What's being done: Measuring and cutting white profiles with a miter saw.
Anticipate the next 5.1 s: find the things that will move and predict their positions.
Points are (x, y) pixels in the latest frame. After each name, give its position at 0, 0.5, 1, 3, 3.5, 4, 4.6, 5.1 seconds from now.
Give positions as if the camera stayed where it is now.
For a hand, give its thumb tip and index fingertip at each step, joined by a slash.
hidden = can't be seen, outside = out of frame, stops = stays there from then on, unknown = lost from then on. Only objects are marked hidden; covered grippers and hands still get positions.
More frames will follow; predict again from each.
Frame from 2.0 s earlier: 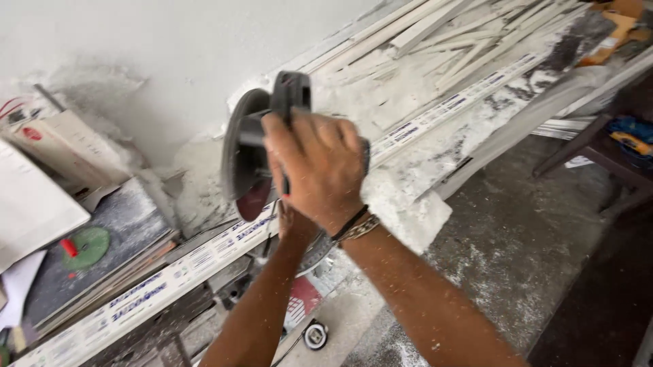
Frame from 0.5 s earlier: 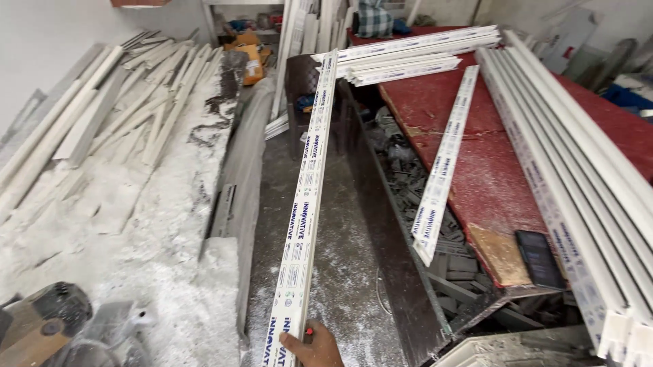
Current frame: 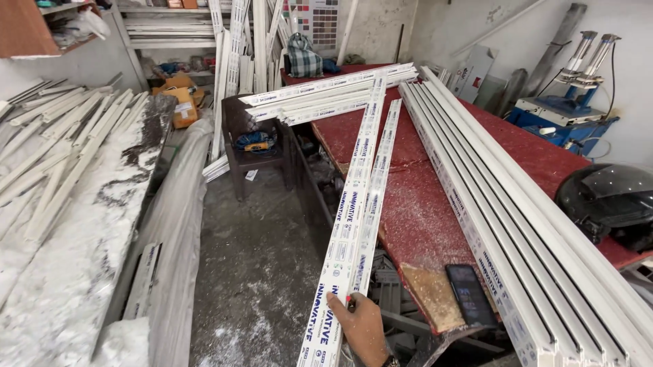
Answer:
shorter white profile: (350, 214) (384, 180) (363, 179) hidden hidden hidden hidden hidden
black pen with red end: (350, 303) (383, 228) (355, 262) hidden hidden hidden hidden hidden
right hand: (331, 296)/(336, 306) (373, 224)/(384, 231) (341, 252)/(339, 242) unknown

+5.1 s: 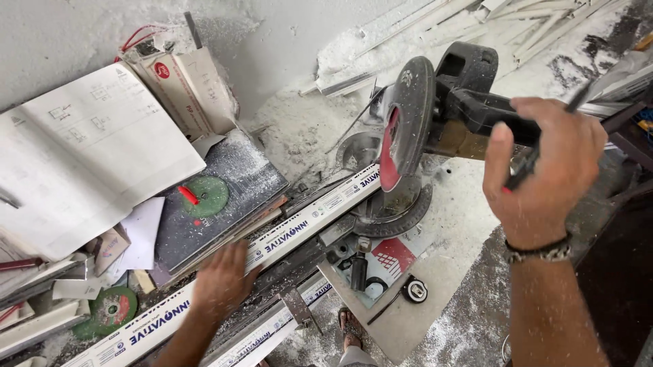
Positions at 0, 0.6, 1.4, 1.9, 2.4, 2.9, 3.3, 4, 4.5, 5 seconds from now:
miter saw: (441, 122) (430, 116) (422, 136) (422, 135) (419, 145) (418, 143) (417, 147) (413, 152) stops
long white profile: (225, 275) (218, 274) (222, 268) (221, 266) (224, 264) (224, 264) (222, 263) (215, 266) (211, 268) (205, 270)
black pen with red end: (541, 143) (496, 95) (475, 151) (474, 152) (462, 178) (458, 184) (452, 196) (442, 210) (436, 217) (432, 223)
left hand: (263, 266)/(243, 239) (315, 229)/(305, 192) (319, 225)/(308, 192) (308, 223)/(321, 196) (309, 223)/(318, 201) (310, 223)/(318, 203) (308, 223)/(318, 203) (307, 224)/(321, 203) stops
right hand: (514, 128)/(531, 115) (454, 96)/(485, 88) (448, 133)/(469, 133) (447, 137)/(467, 134) (444, 155)/(460, 152) (443, 159)/(455, 151) (440, 170)/(453, 164) (430, 182)/(443, 177) (425, 190)/(438, 183) (422, 197)/(434, 189)

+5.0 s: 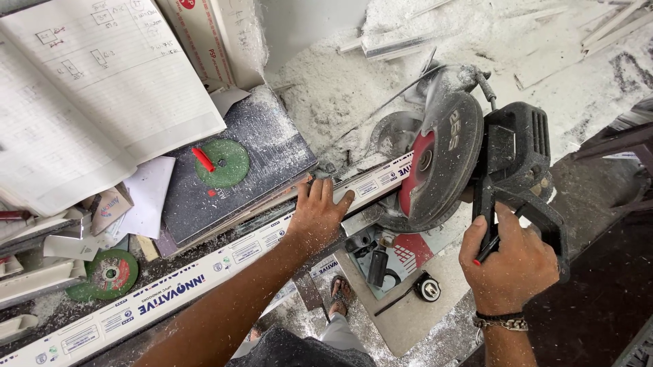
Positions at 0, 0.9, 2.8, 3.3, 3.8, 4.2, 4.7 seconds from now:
miter saw: (474, 163) (565, 104) (463, 129) stops
long white profile: (225, 265) (237, 296) outside outside outside (353, 285) (360, 231)
black pen with red end: (489, 248) outside hidden hidden hidden hidden (458, 285)
left hand: (333, 218)/(350, 190) (317, 264)/(286, 238) (313, 341)/(299, 327) outside/(294, 362) outside (297, 346)/(257, 313) (361, 267)/(319, 239)
right hand: (483, 217)/(498, 210) outside (474, 216)/(452, 226) unknown

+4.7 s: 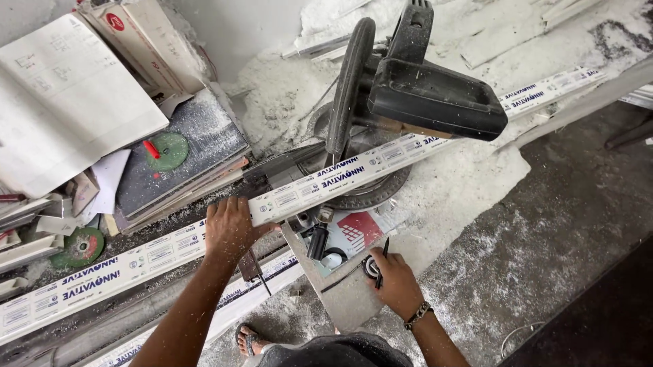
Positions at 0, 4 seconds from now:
long white profile: (281, 202) (310, 191)
tape measure: (372, 267) (240, 252)
black pen with red end: (385, 253) (494, 147)
left hand: (279, 233)/(243, 210) (266, 244)/(256, 246)
right hand: (369, 281)/(373, 249) (494, 139)/(480, 144)

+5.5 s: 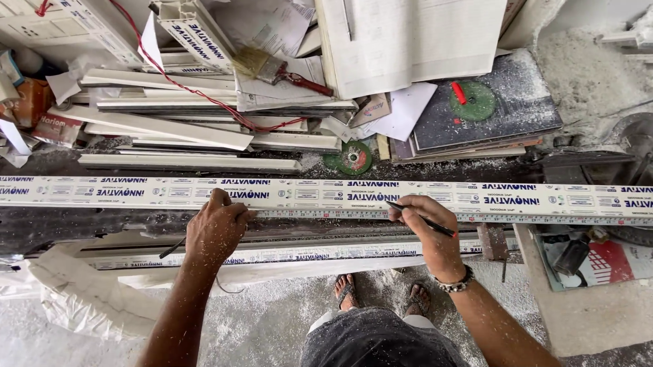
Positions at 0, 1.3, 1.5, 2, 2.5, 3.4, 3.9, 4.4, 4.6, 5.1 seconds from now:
long white profile: (321, 196) (321, 196) (321, 196) (321, 196) (321, 196) (321, 196) (321, 196) (321, 196) (321, 196) (507, 186)
tape measure: (225, 211) (222, 212) (221, 212) (220, 212) (229, 218) (460, 284) (532, 293) (634, 307) (641, 306) outside
black pen with red end: (420, 218) (330, 211) (329, 212) (342, 209) (454, 266) (515, 297) (549, 295) (651, 308) outside outside
left hand: (253, 212)/(244, 216) (252, 211)/(241, 211) (252, 211)/(241, 211) (252, 211)/(241, 211) (250, 213)/(245, 217) (464, 273)/(454, 272) (468, 250)/(456, 249) unknown
right hand: (407, 213)/(399, 204) (312, 210)/(310, 208) (312, 211)/(311, 209) (324, 209)/(321, 210) (454, 251)/(442, 233) (498, 286)/(471, 286) (537, 289)/(515, 285) (637, 299)/(650, 298) outside/(648, 259) outside

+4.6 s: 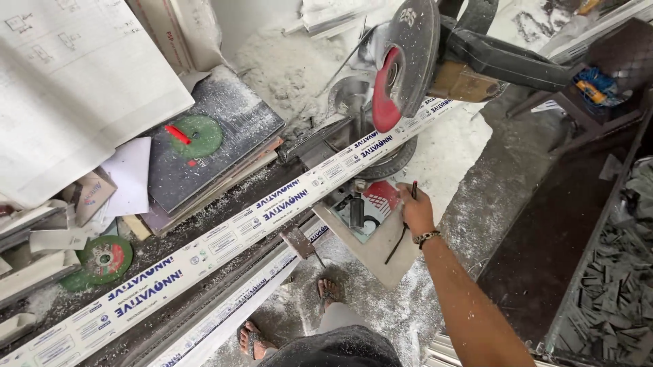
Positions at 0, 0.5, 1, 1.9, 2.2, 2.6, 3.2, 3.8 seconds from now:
miter saw: (434, 76) (434, 76) (434, 76) (528, 36) (483, 45) (481, 46) (480, 48) (488, 61)
long white profile: (260, 216) (297, 183) (312, 161) (319, 156) stops
black pen with red end: (414, 191) (418, 123) (439, 110) (533, 51) (479, 50) (477, 55) (473, 69) (473, 80)
right hand: (403, 188)/(399, 188) (406, 123)/(399, 125) (401, 115)/(395, 118) (509, 40)/(513, 35) (453, 47)/(480, 49) (452, 50)/(478, 55) (453, 60)/(472, 61) (454, 69)/(468, 78)

